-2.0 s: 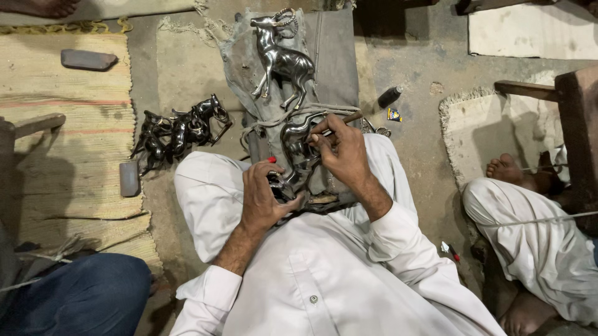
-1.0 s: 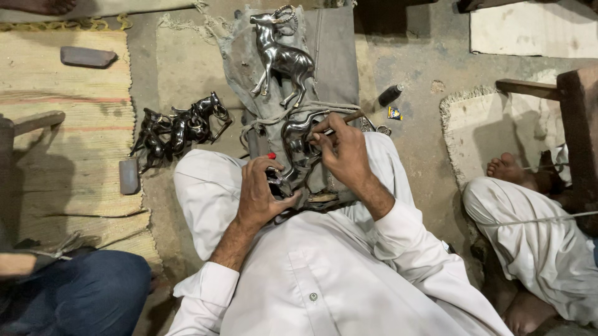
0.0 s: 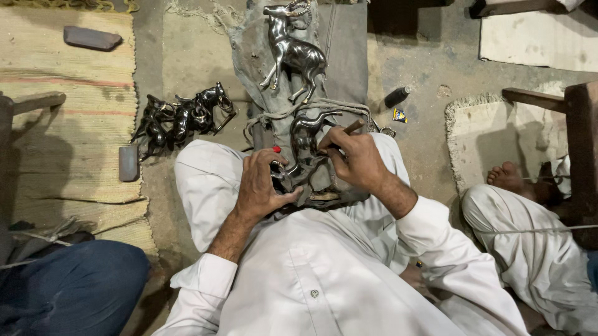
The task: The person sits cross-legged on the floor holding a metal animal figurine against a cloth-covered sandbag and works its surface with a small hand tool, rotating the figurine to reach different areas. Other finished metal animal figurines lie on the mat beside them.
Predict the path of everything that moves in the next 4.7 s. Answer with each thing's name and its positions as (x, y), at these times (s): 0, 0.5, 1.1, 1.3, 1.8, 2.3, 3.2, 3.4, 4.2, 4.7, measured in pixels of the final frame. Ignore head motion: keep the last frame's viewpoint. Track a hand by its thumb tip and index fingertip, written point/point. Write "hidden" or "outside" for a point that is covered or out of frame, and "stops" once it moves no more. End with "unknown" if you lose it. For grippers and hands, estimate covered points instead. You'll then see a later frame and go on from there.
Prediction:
shiny metal antelope figurine: (304, 143) (298, 153) (310, 161) (310, 159) stops
small pen-like scraping tool: (341, 135) (326, 142) (353, 149) (353, 150) (356, 148) (353, 145) (350, 149) (350, 150) (344, 151) (345, 148)
left hand: (299, 190)/(281, 158) (293, 199)/(276, 168) (305, 203)/(290, 176) (306, 200)/(291, 173) (309, 202)/(294, 176) (308, 201)/(292, 173) stops
right hand: (329, 150)/(325, 145) (324, 165)/(318, 159) (335, 156)/(332, 152) (331, 150)/(332, 144) (335, 144)/(336, 139) (330, 147)/(330, 143) (331, 158)/(330, 153) (331, 160)/(329, 156) (333, 170)/(327, 166) (329, 166)/(326, 160)

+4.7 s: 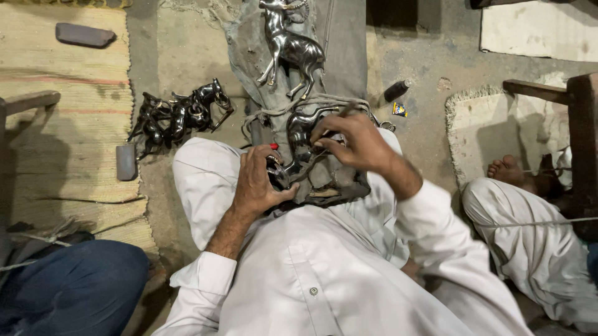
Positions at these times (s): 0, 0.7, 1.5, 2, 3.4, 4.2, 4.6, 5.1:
small pen-like scraping tool: (335, 125) (312, 165) (312, 161) (347, 171) (356, 158) (364, 133) (360, 131) (359, 142)
left hand: (294, 186)/(276, 154) (292, 183)/(277, 151) (293, 182)/(277, 150) (290, 195)/(282, 156) (300, 195)/(283, 160) (331, 187)/(312, 168) (329, 186)/(309, 171) (327, 189)/(307, 174)
right hand: (318, 146)/(314, 139) (297, 173)/(293, 166) (304, 174)/(300, 169) (329, 175)/(322, 168) (334, 157)/(335, 152) (344, 134)/(343, 132) (339, 132)/(338, 131) (340, 146)/(339, 144)

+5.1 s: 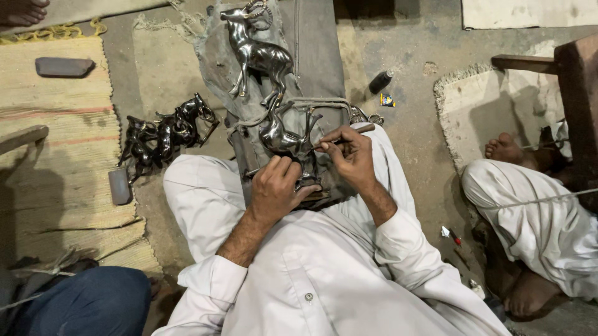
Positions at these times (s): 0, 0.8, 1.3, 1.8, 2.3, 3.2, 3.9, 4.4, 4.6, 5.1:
shiny metal antelope figurine: (288, 141) (291, 140) (291, 142) (290, 145) (290, 142) (294, 140) (295, 140) (313, 151) (315, 148) (313, 143)
small pen-like scraping tool: (344, 137) (349, 158) (354, 144) (340, 134) (347, 143) (350, 156) (319, 118) (334, 137) (335, 136) (362, 127)
left hand: (316, 189)/(294, 177) (321, 187)/(297, 174) (321, 187)/(298, 174) (318, 190)/(299, 178) (319, 188)/(299, 175) (324, 184)/(302, 170) (316, 198)/(298, 176) (312, 167)/(317, 118) (313, 162)/(316, 117) (315, 158)/(317, 111)
right hand: (326, 144)/(325, 142) (331, 161)/(332, 159) (332, 148)/(332, 146) (323, 140)/(321, 137) (326, 149)/(325, 147) (334, 159)/(334, 157) (290, 156)/(301, 127) (305, 161)/(315, 158) (306, 152)/(318, 156) (339, 136)/(338, 114)

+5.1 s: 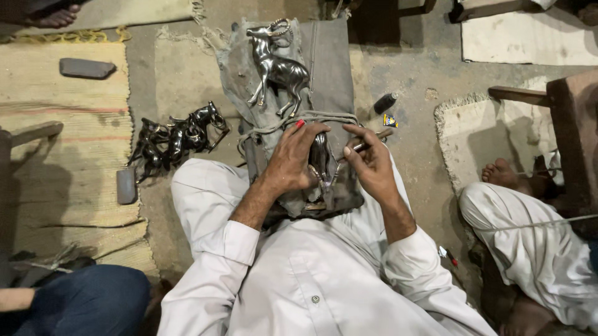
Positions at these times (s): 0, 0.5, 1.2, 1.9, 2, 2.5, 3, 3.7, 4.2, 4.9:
shiny metal antelope figurine: (320, 157) (319, 158) (316, 159) (316, 158) (316, 159) (315, 159) (316, 159) (306, 157) stops
small pen-like scraping tool: (365, 145) (356, 151) (353, 144) (358, 155) (358, 153) (352, 146) (355, 146) (350, 145) (344, 153) (341, 152)
left hand: (320, 171)/(325, 127) (326, 176)/(326, 129) (325, 178)/(323, 129) (326, 173)/(322, 130) (327, 173)/(322, 130) (324, 174)/(321, 130) (325, 173)/(321, 131) (321, 158)/(308, 127) (310, 156)/(306, 134) (313, 157)/(303, 136)
right hand: (344, 151)/(344, 131) (334, 159)/(334, 153) (335, 157)/(332, 153) (339, 164)/(337, 162) (338, 162)/(337, 160) (329, 157)/(330, 152) (336, 158)/(336, 155) (326, 155)/(327, 151) (325, 159)/(324, 155) (324, 163)/(323, 158)

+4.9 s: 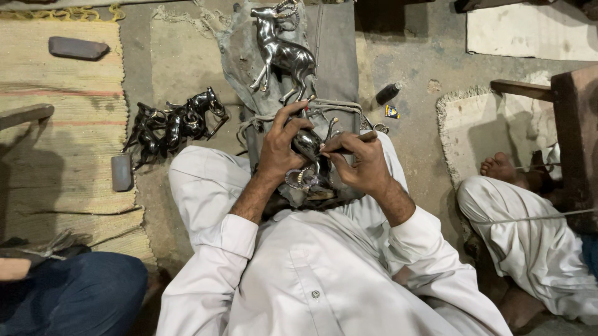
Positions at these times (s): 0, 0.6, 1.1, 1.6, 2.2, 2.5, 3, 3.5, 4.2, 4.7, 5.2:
small pen-like scraping tool: (349, 144) (354, 147) (356, 155) (357, 158) (358, 146) (346, 141) (347, 139) (354, 148) (359, 164) (361, 166) (363, 155)
right hand: (330, 155)/(329, 149) (331, 155)/(333, 150) (334, 161)/(336, 158) (335, 164)/(337, 163) (335, 153)/(333, 149) (327, 150)/(327, 145) (332, 152)/(329, 148) (337, 159)/(336, 155) (336, 165)/(337, 164) (338, 170)/(339, 168) (342, 161)/(345, 161)

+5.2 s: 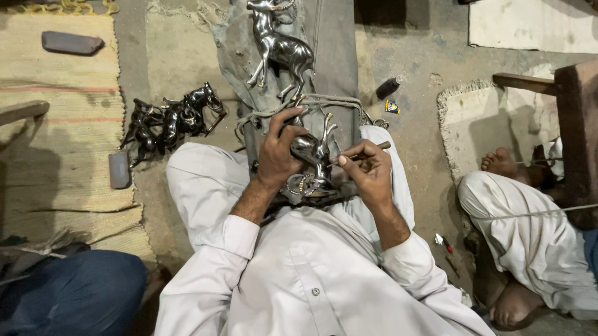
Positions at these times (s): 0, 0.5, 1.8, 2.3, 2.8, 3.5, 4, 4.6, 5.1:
shiny metal antelope figurine: (309, 152) (324, 160) (345, 143) (322, 156) (313, 153) (306, 154) stops
small pen-like scraping tool: (362, 154) (350, 135) (388, 146) (359, 168) (348, 159) (350, 127) (338, 121) stops
left hand: (313, 149)/(304, 129) (318, 163)/(329, 127) (322, 142)/(338, 120) (312, 141)/(330, 116) (300, 136)/(314, 111) (281, 117)/(300, 107) (280, 117)/(299, 107) (278, 120)/(295, 108) (278, 122)/(294, 110)
right hand: (341, 160)/(343, 159) (315, 161)/(326, 138) (363, 156)/(363, 144) (315, 184)/(335, 167) (319, 172)/(327, 150) (322, 133)/(326, 116) (317, 129)/(314, 123) (319, 132)/(314, 127) (322, 137)/(316, 132)

